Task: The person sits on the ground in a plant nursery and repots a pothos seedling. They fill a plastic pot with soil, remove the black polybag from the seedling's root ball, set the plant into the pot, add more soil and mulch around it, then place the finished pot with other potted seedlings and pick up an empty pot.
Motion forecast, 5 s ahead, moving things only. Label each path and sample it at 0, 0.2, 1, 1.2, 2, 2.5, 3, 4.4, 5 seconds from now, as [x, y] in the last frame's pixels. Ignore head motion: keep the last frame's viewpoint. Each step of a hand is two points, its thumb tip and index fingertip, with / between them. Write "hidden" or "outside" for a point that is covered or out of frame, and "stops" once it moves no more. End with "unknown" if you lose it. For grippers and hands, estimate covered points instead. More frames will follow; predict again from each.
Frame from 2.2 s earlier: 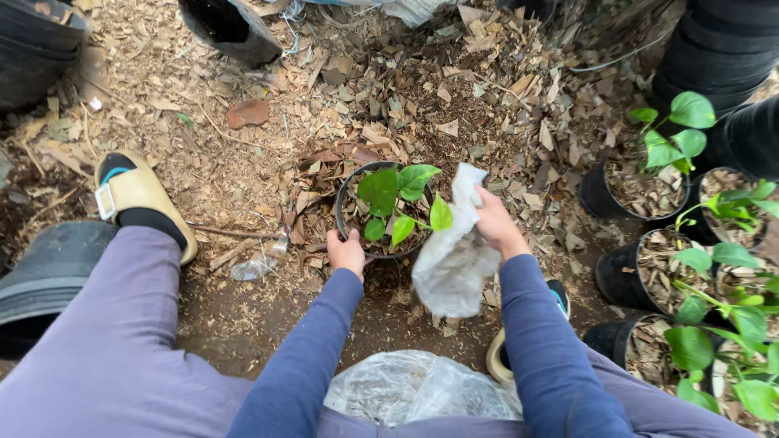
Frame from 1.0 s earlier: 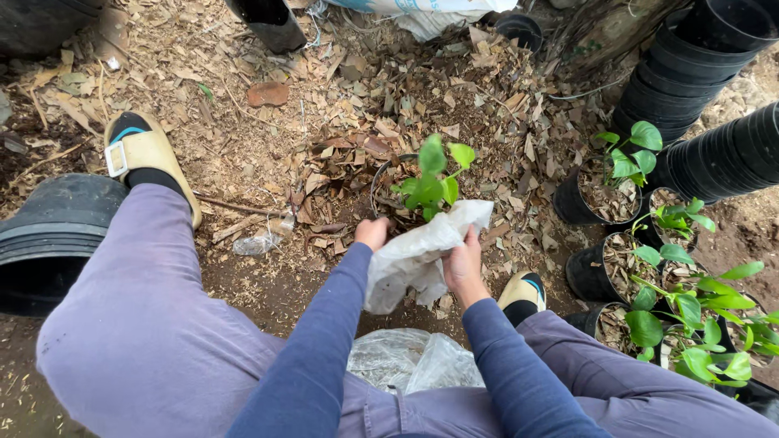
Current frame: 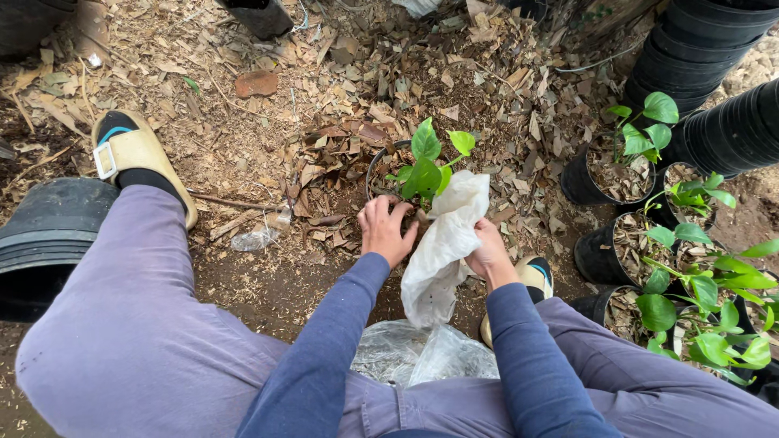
black pot with pothos seedling: [408, 183] [408, 183] [408, 183] [408, 183] [403, 199] [412, 191] [407, 186] [418, 185] [418, 185]
white plastic sheet: [443, 246] [456, 241] [513, 206] [492, 214] [480, 214] [487, 220] [429, 239] [478, 181] [491, 199]
left hand: [416, 226]/[410, 209] [407, 225]/[403, 212] [340, 196]/[333, 202] [322, 189]/[302, 192] [375, 185]/[371, 172] [379, 211]/[366, 210] [380, 191]/[357, 192] [396, 186]/[400, 175] [375, 155]/[378, 151]
right hand: [454, 220]/[451, 208] [468, 219]/[465, 209] [524, 176]/[519, 169] [477, 186]/[485, 169] [453, 205]/[447, 185] [484, 176]/[481, 173] [449, 197]/[444, 194] [444, 184]/[446, 151] [479, 169]/[473, 163]

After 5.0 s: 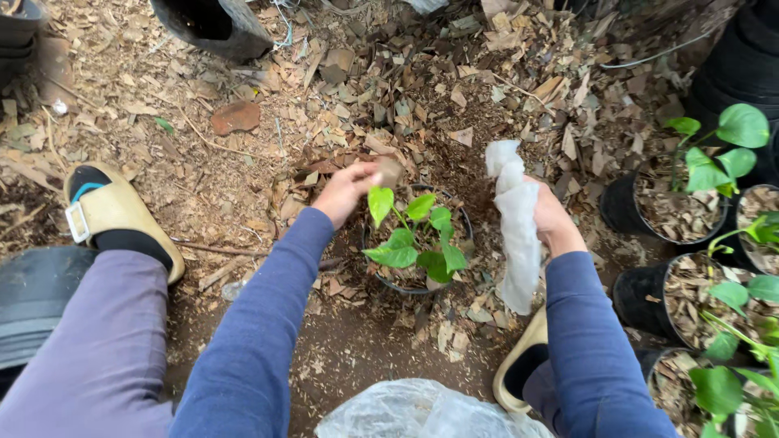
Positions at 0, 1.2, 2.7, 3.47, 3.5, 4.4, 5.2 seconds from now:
black pot with pothos seedling: [416, 241] [416, 241] [416, 241] [428, 230] [428, 230] [421, 238] [414, 242]
white plastic sheet: [515, 223] [449, 190] [537, 239] [560, 245] [560, 245] [557, 231] [528, 230]
left hand: [378, 179]/[383, 170] [383, 215]/[394, 198] [398, 243]/[378, 225] [390, 231]/[390, 217] [390, 231]/[389, 218] [388, 216]/[395, 205] [385, 208]/[379, 200]
right hand: [500, 190]/[494, 181] [437, 184]/[429, 171] [541, 210]/[545, 190] [447, 247]/[457, 215] [446, 247]/[457, 214] [512, 229]/[521, 208] [492, 203]/[492, 185]

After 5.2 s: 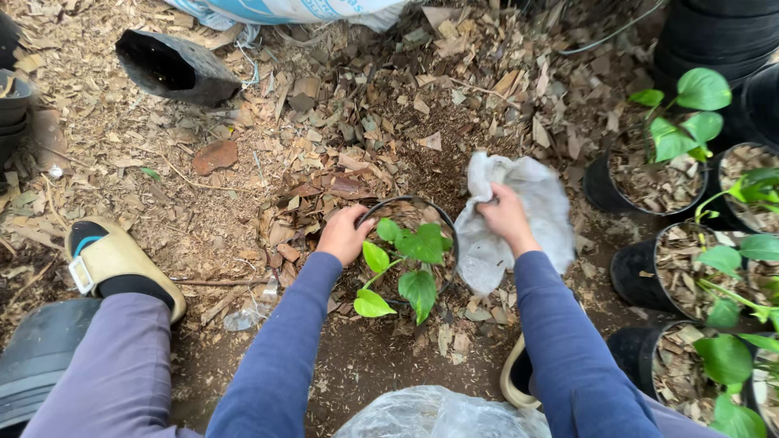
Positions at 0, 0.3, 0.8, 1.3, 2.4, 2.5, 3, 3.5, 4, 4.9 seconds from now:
black pot with pothos seedling: [405, 249] [409, 241] [415, 219] [423, 215] [417, 228] [417, 227] [420, 213] [417, 221] stops
white plastic sheet: [514, 221] [453, 188] [483, 242] [466, 281] [516, 233] [524, 238] [464, 263] [517, 233] [524, 225] [524, 225]
left hand: [372, 220]/[366, 213] [370, 230]/[360, 221] [403, 246]/[385, 244] [424, 249]/[394, 239] [377, 215]/[365, 204] [376, 212]/[372, 209] [416, 228]/[395, 229] [406, 237]/[359, 216] [347, 190]/[335, 139] [403, 248]/[364, 226]
right hand: [476, 201]/[474, 183] [438, 208]/[427, 192] [471, 214]/[460, 195] [483, 240]/[469, 235] [539, 191]/[527, 182] [551, 205]/[540, 194] [488, 226]/[483, 217] [521, 205]/[529, 191] [529, 143]/[547, 135] [568, 156]/[565, 110]

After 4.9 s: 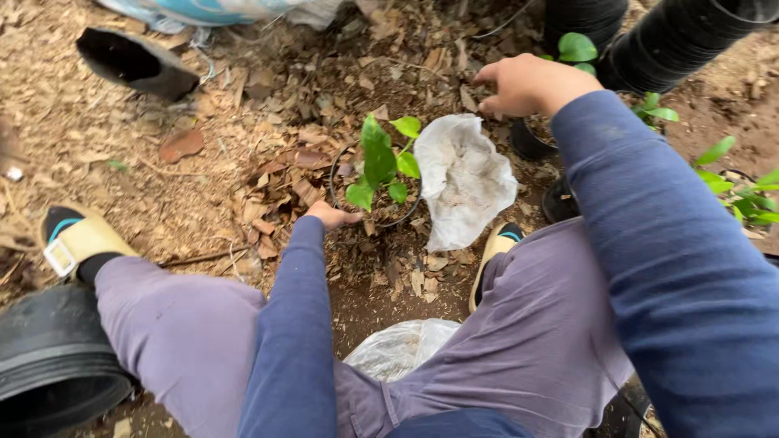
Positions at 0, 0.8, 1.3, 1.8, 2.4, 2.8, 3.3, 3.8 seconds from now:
white plastic sheet: [463, 180] [463, 180] [463, 180] [463, 180] [463, 180] [463, 180] [461, 145] [399, 58]
left hand: [365, 219]/[327, 210] [342, 270]/[314, 243] [352, 199]/[337, 200] [354, 223]/[327, 214] [341, 201]/[342, 188] [329, 199]/[321, 173] [318, 202]/[305, 199] [328, 207]/[315, 195]
right hand: [482, 109]/[475, 76] [474, 103]/[465, 71] [481, 114]/[473, 84] [430, 183]/[434, 171] [432, 191]/[444, 184] [426, 223]/[421, 213] [440, 151]/[442, 128] [415, 124]/[405, 115]

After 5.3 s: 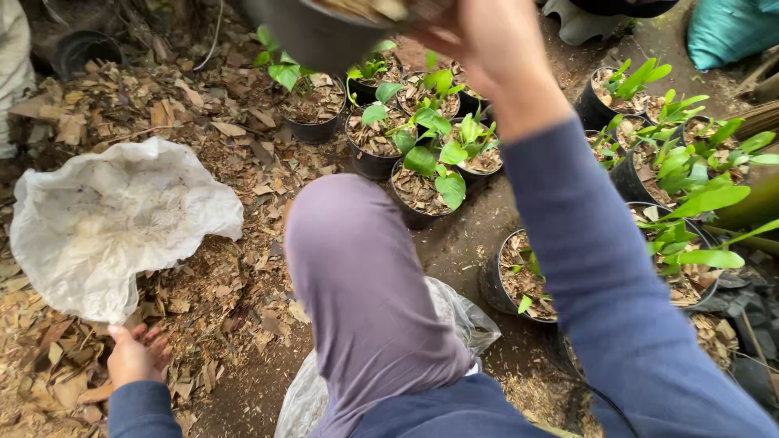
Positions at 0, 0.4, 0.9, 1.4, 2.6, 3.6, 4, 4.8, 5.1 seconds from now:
black pot with pothos seedling: [347, 18] [535, 149] [503, 169] [504, 184] [500, 187] hidden hidden hidden hidden
left hand: [107, 324]/[147, 321] [133, 302]/[168, 305] [190, 214]/[198, 229] [383, 118]/[371, 110] [335, 111]/[320, 85] [122, 280]/[78, 255] [122, 293]/[80, 274] [97, 338]/[49, 322] [50, 329]/outside
right hand: outside/[471, 2] [567, 188]/[565, 183] [521, 199]/[528, 201] [510, 215]/[522, 218] [442, 198]/[457, 195] [154, 213]/[120, 203] [134, 208]/[111, 201] [71, 179]/[31, 161] [84, 216]/[44, 212]

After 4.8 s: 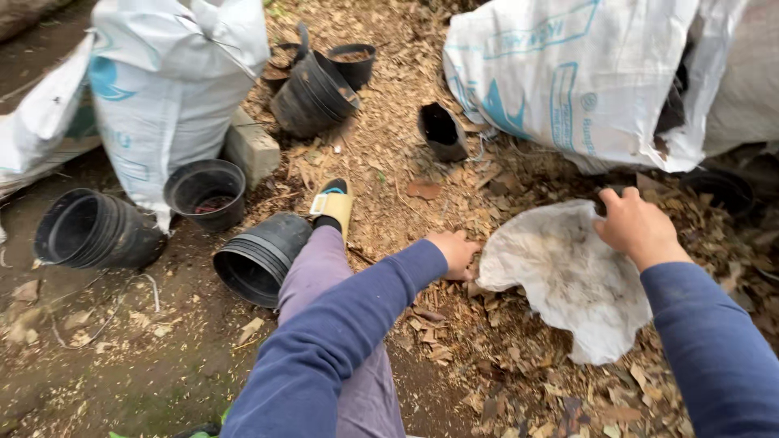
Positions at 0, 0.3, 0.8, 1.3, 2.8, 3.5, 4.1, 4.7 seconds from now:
left hand: [471, 281]/[478, 247] [479, 257]/[495, 211] [336, 322]/[325, 278] outside outside [265, 314]/[259, 310] [267, 238]/[280, 241] [262, 236]/[273, 243]
right hand: [597, 225]/[603, 198] [563, 239]/[558, 214] [469, 220]/[462, 201] [449, 239]/[447, 214] unknown

